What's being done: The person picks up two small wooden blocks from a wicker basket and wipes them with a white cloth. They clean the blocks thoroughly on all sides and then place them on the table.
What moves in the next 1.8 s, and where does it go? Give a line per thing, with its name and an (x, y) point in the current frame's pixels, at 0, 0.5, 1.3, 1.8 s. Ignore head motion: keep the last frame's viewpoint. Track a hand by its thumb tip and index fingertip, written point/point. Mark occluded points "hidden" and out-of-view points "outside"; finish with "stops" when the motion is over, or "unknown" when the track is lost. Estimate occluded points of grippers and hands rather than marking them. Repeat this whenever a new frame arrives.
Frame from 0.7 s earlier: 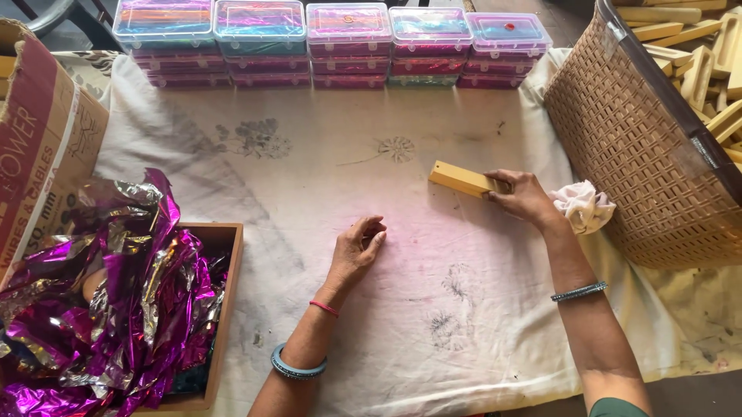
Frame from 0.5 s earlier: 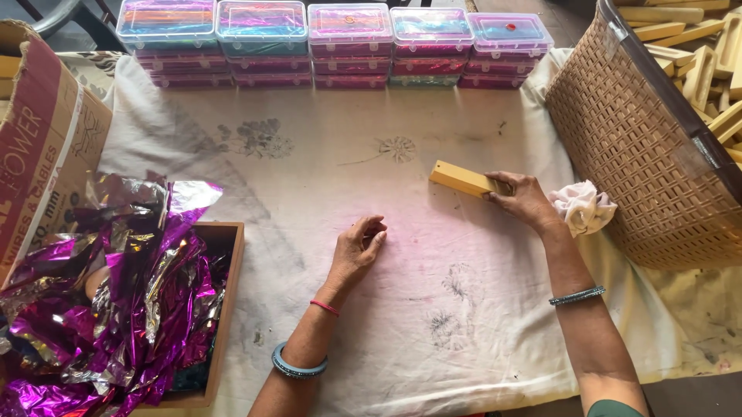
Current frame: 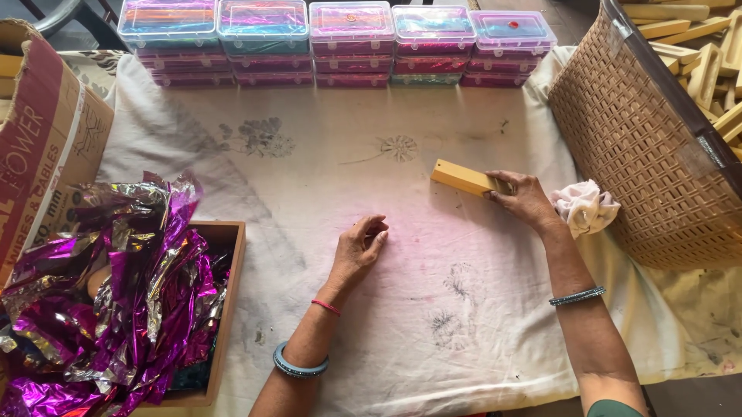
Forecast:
yellow wooden block: (465, 178) (466, 179) (473, 167) (474, 165)
right hand: (485, 196)/(486, 172) (486, 197)/(486, 171) (495, 183)/(495, 160) (493, 185)/(495, 158)

